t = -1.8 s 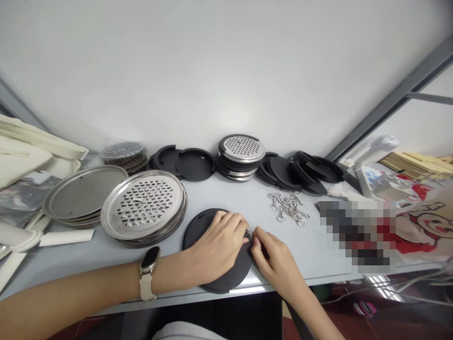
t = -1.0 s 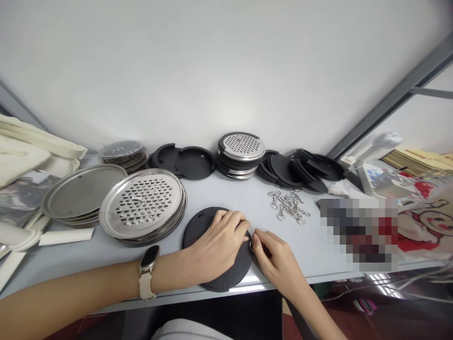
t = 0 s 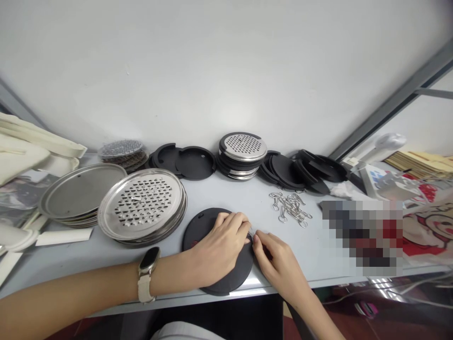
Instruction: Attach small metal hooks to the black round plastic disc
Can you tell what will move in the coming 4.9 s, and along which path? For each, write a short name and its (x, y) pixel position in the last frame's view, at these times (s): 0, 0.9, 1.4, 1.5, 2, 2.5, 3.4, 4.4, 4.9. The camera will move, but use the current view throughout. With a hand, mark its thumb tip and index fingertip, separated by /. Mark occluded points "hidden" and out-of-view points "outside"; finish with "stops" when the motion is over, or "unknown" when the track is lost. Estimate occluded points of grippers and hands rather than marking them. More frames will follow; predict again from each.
left hand: (246, 239)/(252, 239) (245, 238)/(248, 240) (245, 240)/(250, 239) (245, 241)/(251, 239) (243, 238)/(249, 237) (244, 235)/(250, 230) (246, 239)/(250, 234) (247, 241)/(246, 237) (247, 240)/(245, 236)
right hand: (254, 238)/(261, 256) (256, 234)/(266, 254) (259, 231)/(268, 250) (260, 230)/(269, 249) (255, 236)/(261, 257) (252, 233)/(257, 251) (253, 239)/(263, 254) stops

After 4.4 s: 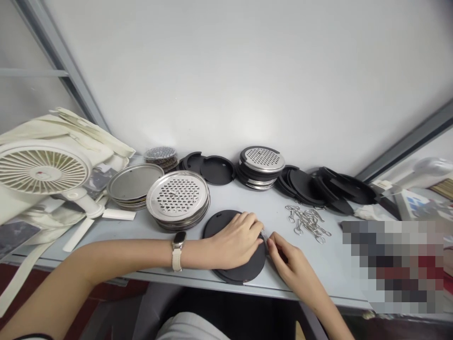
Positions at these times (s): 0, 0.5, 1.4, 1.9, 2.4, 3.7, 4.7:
right hand: (268, 242)/(276, 257) (270, 240)/(276, 256) (268, 242)/(276, 257) (268, 241)/(274, 255) (267, 242)/(273, 258) (268, 243)/(275, 256) (268, 246)/(270, 242)

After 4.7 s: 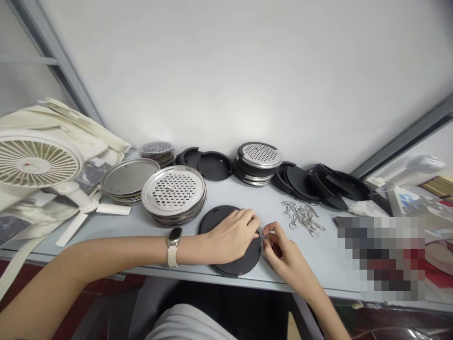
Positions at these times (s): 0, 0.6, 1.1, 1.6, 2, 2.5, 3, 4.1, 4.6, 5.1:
right hand: (263, 241)/(264, 237) (264, 237)/(267, 245) (263, 235)/(266, 247) (264, 237)/(264, 239) (264, 239)/(263, 241) (265, 237)/(265, 242) (266, 233)/(269, 246) (262, 237)/(269, 251) (262, 235)/(268, 248) (264, 235)/(268, 247)

